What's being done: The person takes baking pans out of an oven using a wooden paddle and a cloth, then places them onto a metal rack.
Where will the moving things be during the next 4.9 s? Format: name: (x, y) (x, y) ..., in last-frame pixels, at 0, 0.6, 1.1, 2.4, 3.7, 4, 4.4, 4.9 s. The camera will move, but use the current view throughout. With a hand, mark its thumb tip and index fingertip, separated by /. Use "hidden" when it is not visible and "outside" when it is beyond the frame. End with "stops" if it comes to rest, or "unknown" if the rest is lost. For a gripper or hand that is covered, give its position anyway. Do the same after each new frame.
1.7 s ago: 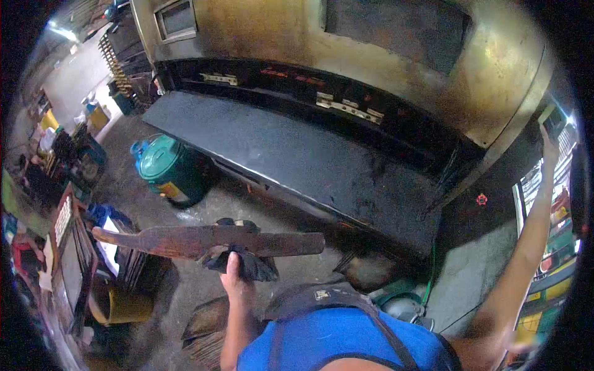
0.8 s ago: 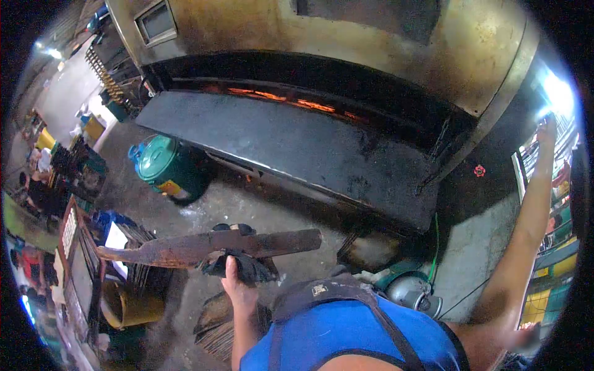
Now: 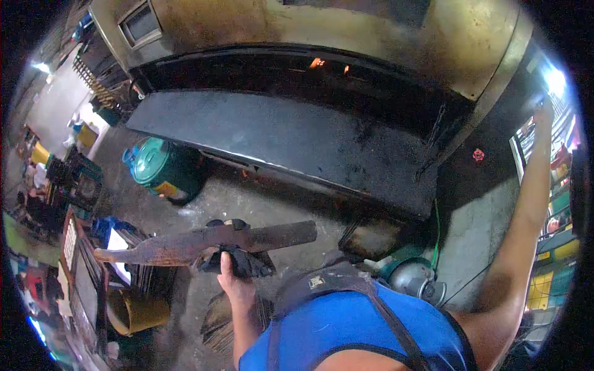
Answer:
wooden paddle: (210, 243) (211, 243) (251, 186) (388, 134) (379, 118) (383, 134) (381, 130) (386, 154)
dark cloth pad: (238, 260) (242, 261) (279, 227) (253, 193) (281, 98) (267, 110) (283, 85) (294, 88)
triple loaf pan with speckled lids: hidden hidden (352, 73) (352, 73) (352, 73) (352, 73) (359, 84) (361, 92)
left hand: (223, 254)/(228, 243) (229, 253)/(231, 241) (274, 211)/(276, 205) (228, 181)/(248, 176) (275, 79)/(290, 84) (259, 92)/(274, 96) (280, 69)/(288, 77) (300, 77)/(300, 81)
right hand: (542, 79)/(539, 77) (537, 99)/(541, 99) (329, 249)/(320, 212) (390, 168)/(397, 155) (376, 140)/(382, 132) (383, 175)/(388, 164) (379, 169)/(384, 158) (382, 205)/(387, 193)

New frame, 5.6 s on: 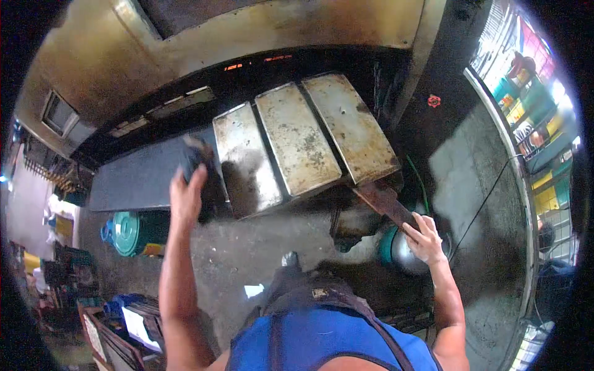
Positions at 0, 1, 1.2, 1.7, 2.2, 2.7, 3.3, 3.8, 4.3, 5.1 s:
wooden paddle: (380, 198) (384, 202) (385, 201) (379, 197) (364, 216) (347, 223) (337, 235) (324, 257) (283, 247) (287, 265)
dark cloth pad: (198, 162) (263, 170) (262, 172) (204, 202) (228, 205) (225, 197) (215, 201) (240, 182) (267, 126) (318, 151)
triple loaf pan with speckled lids: (297, 141) (294, 141) (295, 142) (296, 147) (294, 144) (296, 139) (298, 151) (294, 159) (317, 156) (354, 161)
left hand: (204, 168)/(204, 163) (262, 191)/(255, 175) (262, 192)/(256, 174) (194, 188)/(209, 190) (231, 196)/(231, 196) (225, 193)/(222, 190) (219, 199)/(212, 194) (240, 175)/(245, 170) (263, 127)/(269, 125) (322, 150)/(315, 151)
right hand: (408, 238)/(405, 226) (409, 238)/(407, 225) (410, 235)/(408, 223) (399, 227)/(408, 208) (373, 251)/(384, 237) (348, 257)/(366, 241) (337, 267)/(358, 254) (304, 282)/(328, 282) (262, 255)/(281, 267) (227, 282)/(240, 297)

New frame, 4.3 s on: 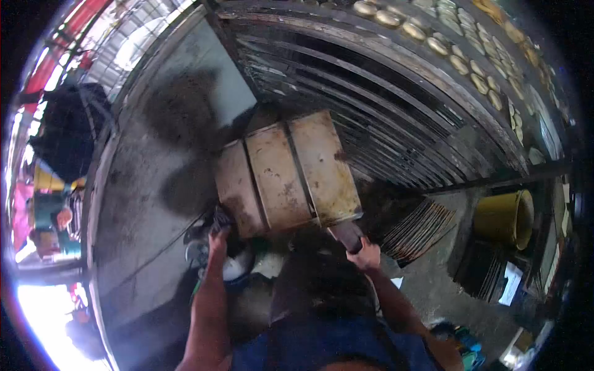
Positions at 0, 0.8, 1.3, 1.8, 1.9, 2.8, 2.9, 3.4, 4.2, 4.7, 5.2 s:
wooden paddle: (343, 232) (363, 228) (377, 207) (366, 223) (359, 226) (327, 227) (297, 256) outside outside outside outside
dark cloth pad: (224, 223) (257, 183) (259, 183) (254, 179) (255, 179) (283, 328) (299, 355) outside (465, 351) (461, 352) (467, 330)
triple loaf pan with speckled lids: (278, 178) (290, 154) (278, 143) (282, 148) (282, 147) (274, 165) stops
left hand: (225, 225)/(222, 220) (259, 178)/(255, 187) (259, 177)/(253, 181) (256, 172)/(260, 180) (256, 171)/(254, 182) (278, 326)/(282, 324) (300, 351)/(306, 346) outside (463, 357)/(460, 354) (462, 356)/(459, 353) (467, 338)/(464, 333)
right hand: (347, 252)/(360, 237) (373, 281)/(387, 272) (401, 266)/(415, 252) (381, 282)/(397, 268) (374, 284)/(390, 270) (392, 223)/(379, 208) (370, 237)/(353, 227) outside outside outside outside

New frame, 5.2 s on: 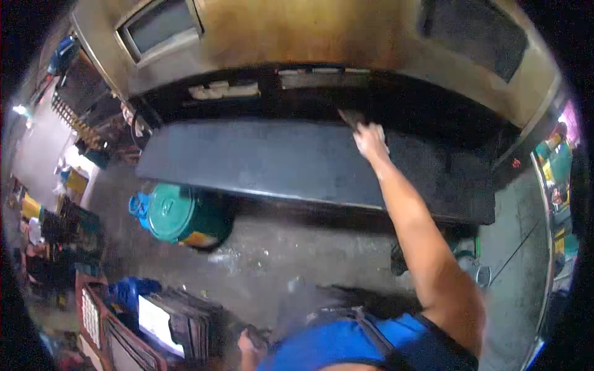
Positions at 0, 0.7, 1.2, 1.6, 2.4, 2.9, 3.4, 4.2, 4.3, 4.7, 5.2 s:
wooden paddle: (352, 118) (351, 120) (357, 131) (380, 197) (399, 249) (386, 229) (391, 247) (375, 245) (370, 242) (341, 266) (343, 231)
dark cloth pad: (253, 337) (229, 270) (251, 280) (255, 230) (394, 182) (244, 220) (300, 231) (302, 185) (303, 170) (313, 175) (412, 140)
triple loaf pan with streak-marked lid: (324, 79) (324, 79) (339, 101) (358, 137) (355, 153) (358, 158) (368, 178) (378, 161) (379, 153) (375, 176) (433, 180)
left hand: (247, 329)/(250, 328) (224, 268)/(226, 267) (244, 277)/(249, 274) (253, 223)/(252, 215) (385, 198)/(387, 183) (242, 202)/(247, 203) (309, 227)/(299, 221) (308, 186)/(307, 178) (307, 167)/(307, 159) (316, 173)/(324, 167) (406, 141)/(412, 142)
right hand: (355, 135)/(358, 127) (353, 140)/(357, 132) (360, 161)/(365, 151) (386, 241)/(392, 227) (400, 274)/(405, 258) (397, 277)/(409, 259) (391, 278)/(404, 261) (361, 277)/(383, 273) (348, 271)/(373, 272) (309, 282)/(338, 292) (298, 231)/(306, 249)

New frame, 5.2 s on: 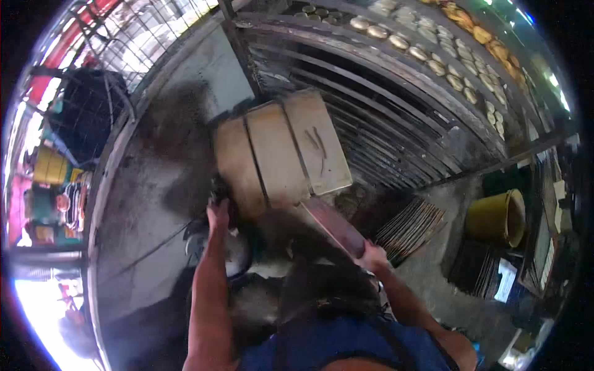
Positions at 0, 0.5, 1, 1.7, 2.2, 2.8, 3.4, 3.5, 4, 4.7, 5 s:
wooden paddle: (332, 225) (350, 184) (348, 102) (333, 80) (338, 89) (240, 218) outside hidden hidden hidden hidden
dark cloth pad: (221, 195) (235, 151) (246, 153) (252, 150) (254, 150) (289, 332) outside outside (485, 370) outside outside
triple loaf pan with streak-marked lid: (277, 156) (281, 135) (281, 140) (285, 131) (292, 131) (286, 140) stops
left hand: (225, 200)/(221, 195) (231, 147)/(238, 147) (240, 143)/(248, 148) (248, 139)/(250, 151) (255, 143)/(254, 154) (287, 349)/(284, 335) outside outside (498, 364)/outside outside outside
right hand: (355, 260)/(364, 244) (365, 232)/(375, 222) (356, 116)/(369, 111) (363, 82)/(370, 74) (370, 95)/(378, 86) (341, 201)/(299, 186) outside outside outside unknown

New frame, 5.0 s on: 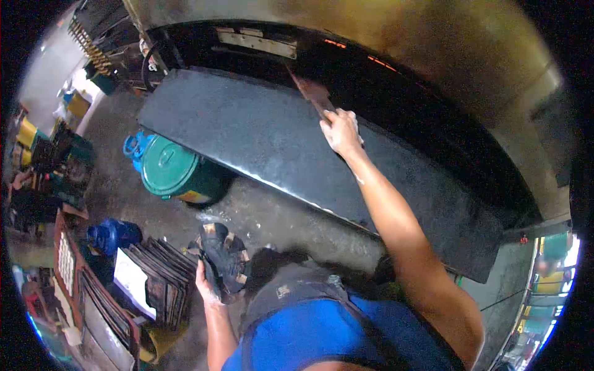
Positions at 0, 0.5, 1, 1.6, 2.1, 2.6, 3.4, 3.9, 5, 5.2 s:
wooden paddle: (315, 95) (300, 84) (302, 99) (342, 212) (321, 256) (295, 246) (189, 219) (165, 208) (137, 228) (142, 228)
dark cloth pad: (222, 261) (176, 201) (178, 201) (161, 146) (221, 101) (228, 101) (242, 89) (284, 90) (287, 111) (280, 107)
triple loaf pan with dark-spotted lid: (257, 43) (257, 43) (255, 59) (279, 104) (296, 132) (302, 128) (218, 140) (196, 135) (269, 154) (249, 128)
left hand: (198, 260)/(216, 247) (153, 196)/(170, 187) (156, 194)/(175, 184) (148, 129)/(162, 126) (231, 96)/(236, 97) (234, 97)/(239, 90) (245, 90)/(255, 91) (281, 92)/(293, 94) (292, 102)/(295, 113) (290, 104)/(292, 123)
right hand: (323, 123)/(324, 114) (301, 104)/(307, 95) (309, 141)/(317, 130) (345, 266)/(351, 251) (308, 284)/(331, 275) (276, 255)/(305, 253) (171, 218)/(180, 239) (156, 199)/(158, 222) (81, 236)/(94, 260) (83, 245)/(101, 264)

